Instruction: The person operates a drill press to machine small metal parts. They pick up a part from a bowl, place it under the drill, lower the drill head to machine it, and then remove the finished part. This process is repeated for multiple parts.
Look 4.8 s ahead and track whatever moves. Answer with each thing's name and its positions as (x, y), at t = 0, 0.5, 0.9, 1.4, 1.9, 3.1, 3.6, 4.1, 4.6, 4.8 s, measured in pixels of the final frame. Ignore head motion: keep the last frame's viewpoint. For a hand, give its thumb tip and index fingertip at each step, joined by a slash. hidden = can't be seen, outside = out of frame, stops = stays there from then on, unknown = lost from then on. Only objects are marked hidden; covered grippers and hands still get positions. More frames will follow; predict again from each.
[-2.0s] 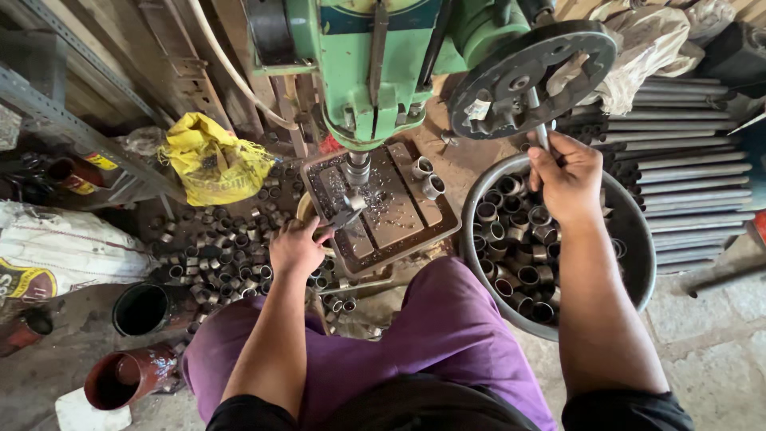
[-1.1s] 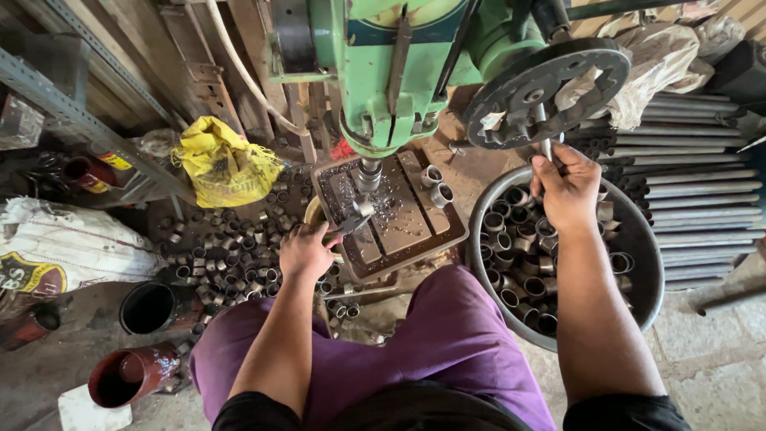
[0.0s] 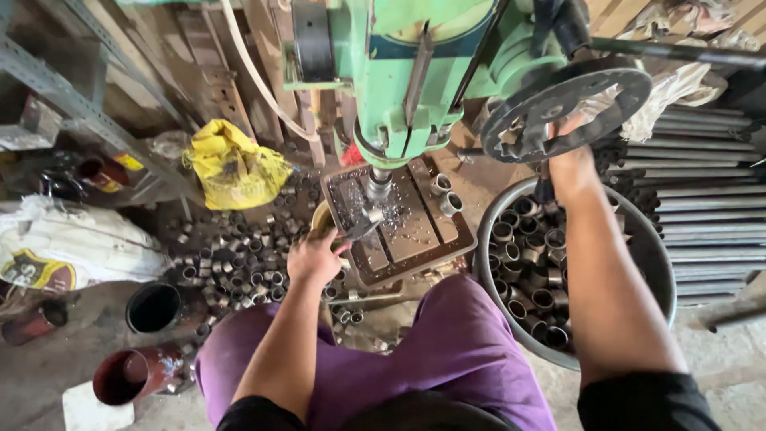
metal pliers: (358, 232) (358, 233) (355, 233) (355, 233) (355, 232) hidden hidden (402, 266) (396, 262) (364, 247)
short steel sleeve: hidden hidden hidden hidden hidden (580, 227) (532, 234) (433, 248) (416, 245) (381, 232)
left hand: (349, 244)/(339, 241) (347, 247)/(336, 231) (346, 244)/(333, 235) (346, 244)/(333, 234) (343, 246)/(331, 234) (265, 278)/(240, 267) (283, 277)/(277, 265) (368, 278)/(374, 274) (365, 276)/(364, 267) (351, 258)/(341, 246)
right hand: (563, 114)/(542, 123) (592, 33)/(588, 1) (559, 167)/(563, 140) (561, 166)/(563, 175) (674, 183)/(693, 140) (542, 239)/(555, 227) (548, 230)/(542, 229) (443, 238)/(435, 236) (435, 233)/(428, 232) (456, 233)/(458, 216)

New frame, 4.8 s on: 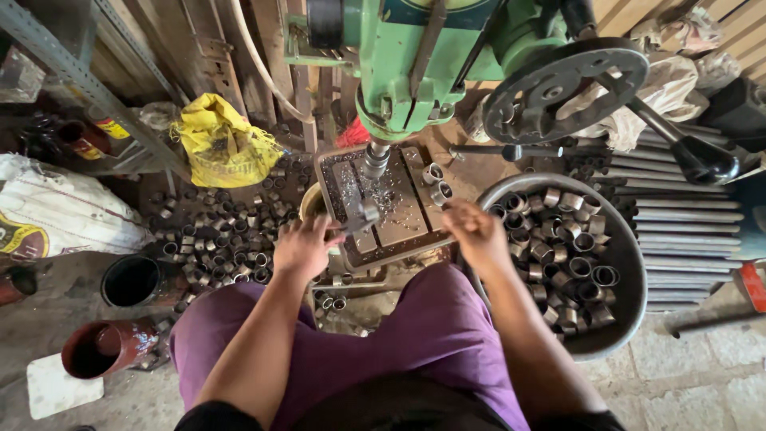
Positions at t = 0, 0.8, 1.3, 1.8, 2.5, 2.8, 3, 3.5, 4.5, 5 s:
metal pliers: (352, 226) (346, 214) (347, 215) (346, 211) (345, 216) stops
black drill press feed wheel with handles: (560, 92) (566, 101) (560, 100) (555, 94) (567, 100) (566, 99) (568, 102) (573, 102) (565, 107) (558, 106)
short steel sleeve: (370, 213) (362, 200) (363, 200) (362, 197) (361, 201) stops
left hand: (338, 237)/(329, 224) (335, 224)/(325, 208) (336, 224)/(325, 207) (336, 223)/(326, 205) (336, 225)/(325, 210) stops
right hand: (445, 218)/(448, 202) (564, 166)/(564, 146) (563, 164)/(559, 163) (549, 156)/(545, 157) (539, 160)/(539, 153) (536, 157)/(536, 152) (536, 159)/(537, 155) (522, 153)/(517, 162) (647, 31)/(607, 25) (555, 162)/(556, 167)

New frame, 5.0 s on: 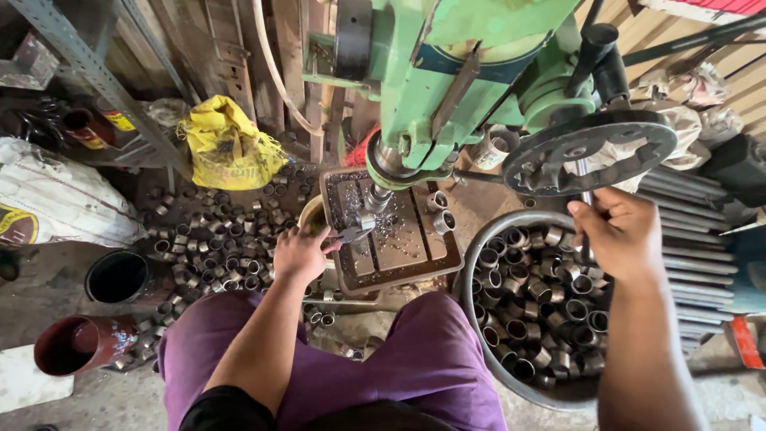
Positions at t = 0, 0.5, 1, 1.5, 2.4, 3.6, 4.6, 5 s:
metal pliers: (349, 236) (352, 235) (346, 228) (328, 233) (345, 250) (385, 270) (352, 233) (352, 233)
black drill press feed wheel with handles: (583, 154) (591, 147) (588, 140) (588, 140) (588, 140) (588, 140) (595, 150) (588, 150)
short steel sleeve: (366, 221) (370, 220) (364, 216) (346, 217) hidden hidden hidden hidden
short steel sleeve: hidden hidden hidden hidden (500, 253) (415, 250) (371, 219) (371, 217)
left hand: (339, 244)/(329, 231) (343, 244)/(331, 231) (337, 238)/(327, 225) (303, 252)/(302, 238) (319, 271)/(333, 263) (345, 279)/(360, 275) (340, 243)/(329, 230) (340, 242)/(329, 231)
right hand: (572, 204)/(571, 209) (555, 193)/(552, 190) (690, 230)/outside (585, 230)/(599, 214) (513, 259)/(513, 245) (408, 261)/(409, 236) (607, 215)/(611, 194) (573, 211)/(569, 204)

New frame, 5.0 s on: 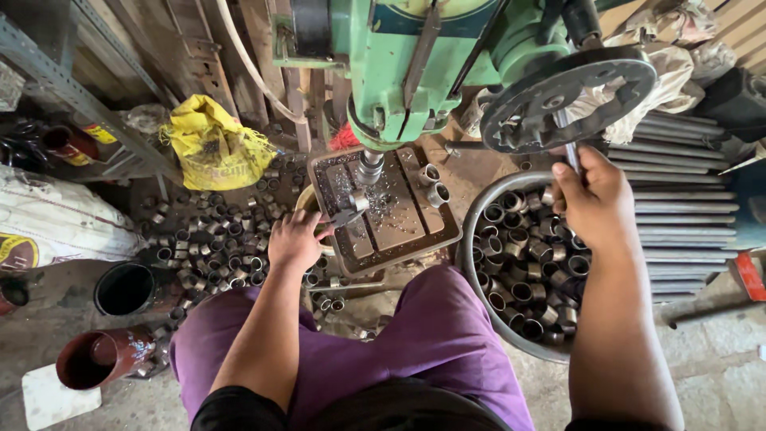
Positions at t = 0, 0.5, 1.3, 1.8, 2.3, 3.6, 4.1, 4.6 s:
right hand: (556, 167)/(552, 161) (541, 169)/(549, 179) (537, 161)/(540, 167) stops

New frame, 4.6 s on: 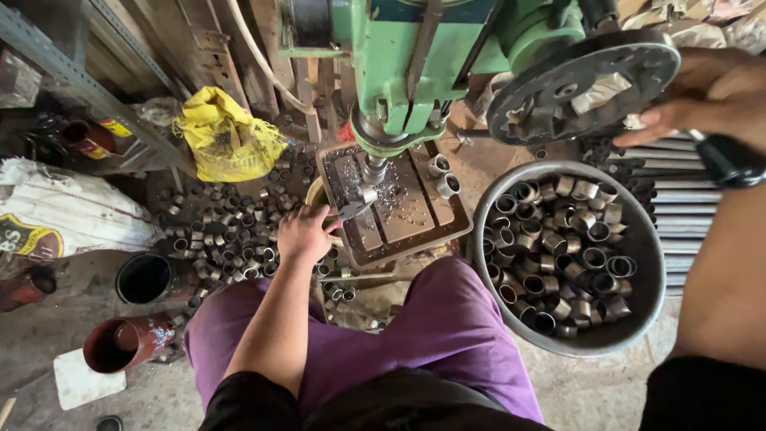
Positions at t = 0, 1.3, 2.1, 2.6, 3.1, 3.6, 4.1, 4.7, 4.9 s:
metal pliers: (351, 211) (349, 212) (353, 213) (349, 209) (322, 227) (263, 222) (309, 226) (335, 234) (349, 240)
short steel sleeve: (369, 194) (367, 195) (368, 195) (367, 192) (339, 207) hidden hidden hidden hidden
left hand: (341, 221)/(327, 212) (339, 223)/(326, 209) (343, 225)/(329, 215) (340, 223)/(326, 214) (304, 244)/(297, 242) (264, 236)/(238, 231) (298, 248)/(294, 233) (310, 268)/(311, 254) (324, 268)/(324, 255)
right hand: (647, 111)/(615, 84) (569, 150)/(569, 151) (679, 155)/(732, 126) (576, 223)/(603, 200) (390, 301)/(388, 276) (423, 306)/(418, 284) (556, 269)/(560, 261) (574, 263)/(580, 254) (579, 260)/(585, 253)

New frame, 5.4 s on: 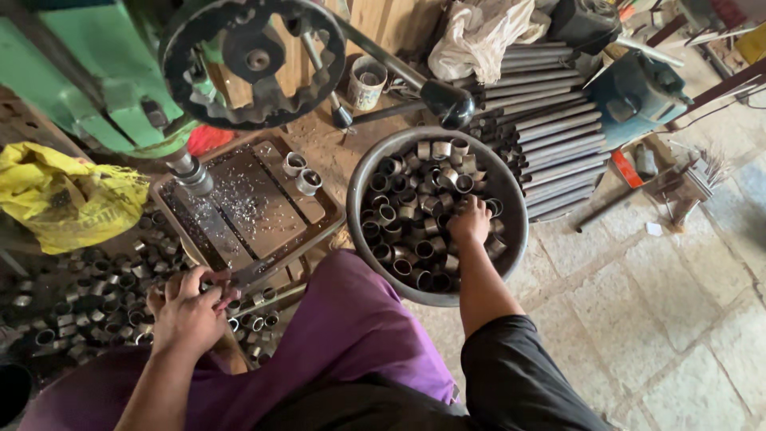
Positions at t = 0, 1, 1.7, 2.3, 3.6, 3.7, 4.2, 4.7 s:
metal pliers: (245, 277) (282, 261) (283, 266) (229, 249) (228, 244) stops
black drill press feed wheel with handles: (255, 61) (255, 61) (255, 61) (255, 61) (346, 73) stops
short steel sleeve: hidden (323, 236) (310, 244) (243, 225) (240, 220) stops
left hand: (225, 311)/(223, 296) (260, 299)/(264, 282) (255, 295)/(261, 282) (218, 267)/(205, 258) (220, 259)/(202, 253) (219, 259)/(202, 253) (223, 257)/(205, 248) (223, 256)/(204, 246)
right hand: (453, 217)/(468, 197) (329, 241)/(326, 221) (318, 243)/(316, 223) (406, 101)/(414, 75) (386, 126)/(383, 112) (385, 127)/(383, 113) (373, 125)/(378, 134) (372, 124)/(374, 128)

